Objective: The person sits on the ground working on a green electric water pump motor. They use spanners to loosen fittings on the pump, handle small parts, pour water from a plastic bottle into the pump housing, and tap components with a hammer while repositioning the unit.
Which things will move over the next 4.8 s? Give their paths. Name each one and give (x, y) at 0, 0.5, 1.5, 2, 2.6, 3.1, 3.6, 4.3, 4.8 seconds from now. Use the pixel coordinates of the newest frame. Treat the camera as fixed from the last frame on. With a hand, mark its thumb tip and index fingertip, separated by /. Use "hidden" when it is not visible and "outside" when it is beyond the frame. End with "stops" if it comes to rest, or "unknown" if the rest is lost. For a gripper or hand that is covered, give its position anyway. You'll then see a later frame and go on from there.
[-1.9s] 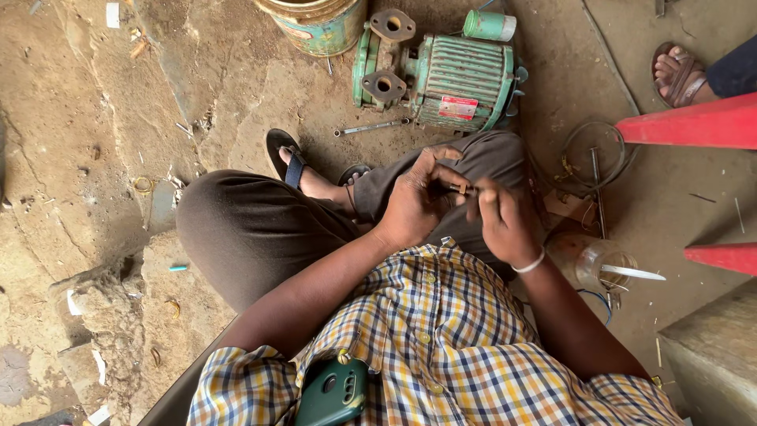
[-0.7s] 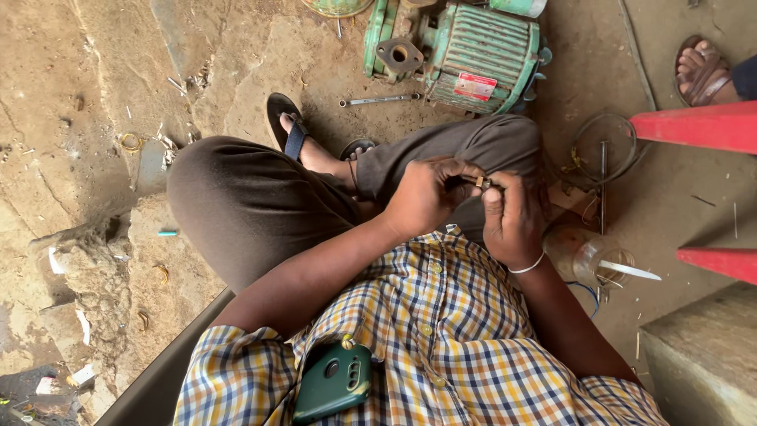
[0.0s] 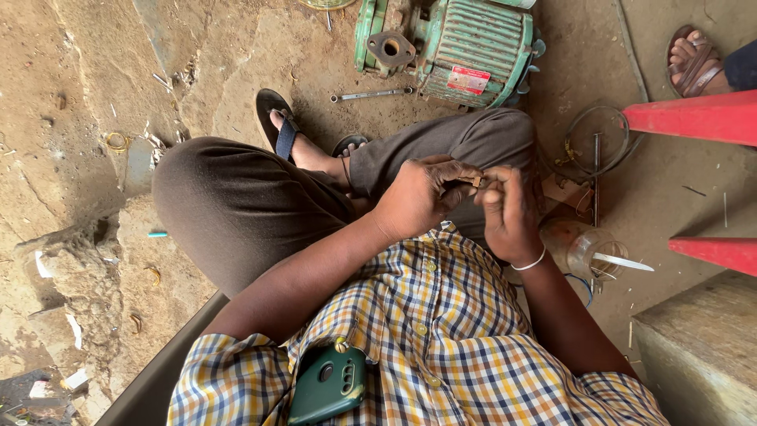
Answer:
small rusty bolt: (477, 181) (471, 189) hidden hidden (417, 62) (420, 64) (421, 60) (429, 64) (428, 62)
left hand: (470, 196)/(479, 174) (466, 200)/(476, 185) (451, 128)/(461, 104) (407, 59)/(407, 41) (408, 53)/(408, 52) (416, 48)/(417, 47) (413, 44)/(414, 40) (426, 50)/(425, 50) (426, 52)/(430, 55)

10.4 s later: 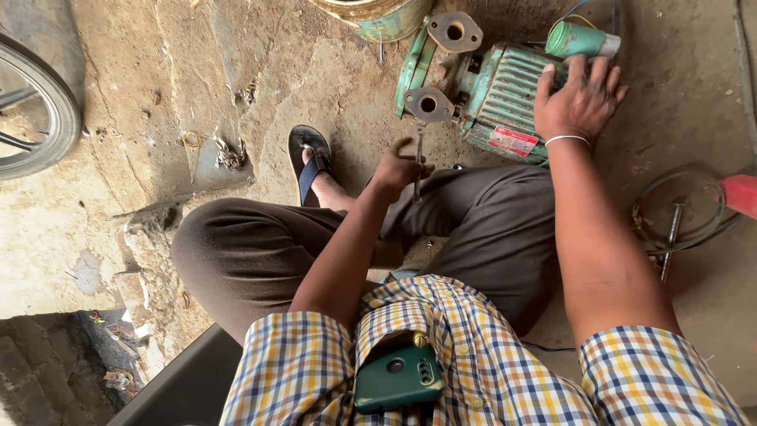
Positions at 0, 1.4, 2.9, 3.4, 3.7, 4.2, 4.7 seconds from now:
steel ring spanner: (419, 166) (432, 146) (428, 144) (429, 151) (425, 152) (431, 149) (432, 153)
left hand: (425, 160)/(416, 135) (454, 147)/(450, 110) (432, 137)/(431, 130) (438, 145)/(435, 142) (427, 147)/(430, 150) (442, 135)/(433, 143) (443, 144)/(434, 151)

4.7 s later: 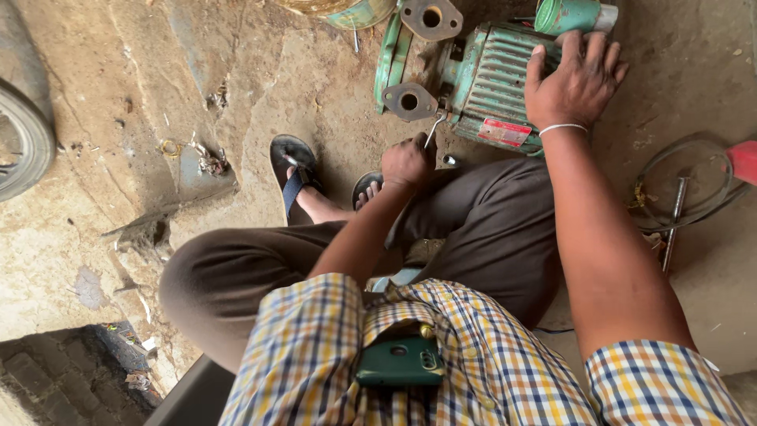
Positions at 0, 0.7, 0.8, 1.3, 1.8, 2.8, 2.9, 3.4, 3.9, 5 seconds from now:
steel ring spanner: (427, 142) (419, 135) (417, 136) (415, 152) (424, 133) (424, 144) (422, 136) (423, 124) (412, 123) (415, 147)
left hand: (438, 132)/(428, 140) (434, 131)/(415, 128) (431, 144)/(414, 127) (418, 145)/(419, 136) (434, 128)/(431, 131) (429, 137)/(419, 135) (428, 139)/(419, 137) (431, 121)/(425, 121) (408, 141)/(409, 128) (415, 158)/(415, 151)
right hand: (544, 55)/(564, 49) (539, 56)/(559, 52) (539, 56)/(559, 53) (534, 48)/(559, 45) (535, 46)/(558, 45) (534, 39)/(558, 34) (534, 39)/(557, 34) (541, 34)/(558, 35) (536, 32)/(558, 31) (537, 54)/(558, 49)

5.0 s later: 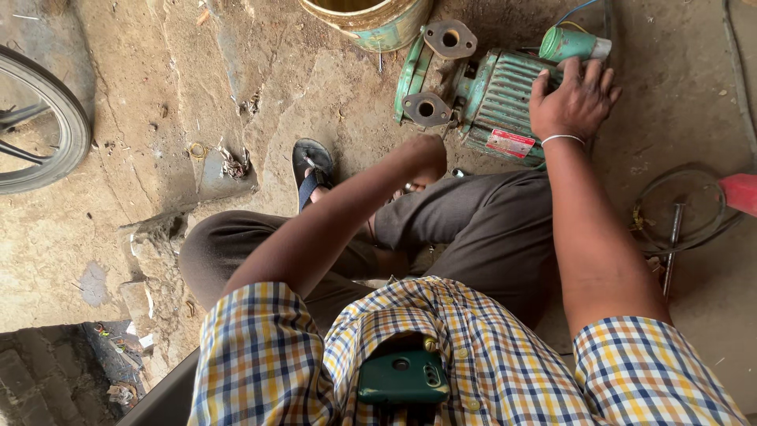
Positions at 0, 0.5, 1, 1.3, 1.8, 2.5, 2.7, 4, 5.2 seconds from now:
steel ring spanner: (432, 154) (440, 126) (434, 154) (433, 158) (427, 152) (420, 155) (416, 153) (426, 158) (419, 147)
left hand: (431, 163)/(431, 158) (447, 133)/(448, 127) (434, 162)/(428, 158) (441, 156)/(431, 158) (439, 148)/(430, 152) (432, 158)/(423, 156) (418, 157)/(411, 153) (438, 149)/(432, 154) (434, 140)/(429, 148)
right hand: (548, 75)/(566, 71) (547, 74)/(566, 71) (545, 74)/(566, 71) (544, 76)/(562, 74) (540, 70)/(559, 68) (539, 74)/(555, 72) (540, 78)/(556, 76) (537, 82)/(553, 79) (533, 63)/(554, 67)

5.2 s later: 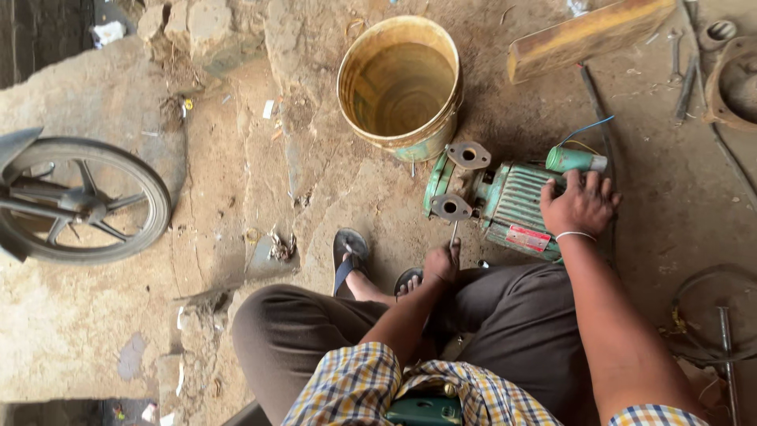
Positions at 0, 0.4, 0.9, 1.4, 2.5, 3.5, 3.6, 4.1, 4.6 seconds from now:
steel ring spanner: (452, 243) (450, 251) (458, 248) (461, 245) (461, 249) (370, 216) (405, 240) (463, 251) (461, 248)
left hand: (466, 237)/(461, 244) (458, 256)/(452, 244) (458, 252)/(459, 241) (457, 254)/(457, 249) (474, 242)/(466, 237) (374, 214)/(378, 206) (409, 236)/(410, 224) (464, 253)/(459, 258) (460, 249)/(458, 249)
right hand: (550, 176)/(570, 180) (553, 179)/(572, 177) (558, 190)/(574, 185) (558, 190)/(574, 187) (554, 195)/(569, 192) (559, 191)/(572, 187) stops

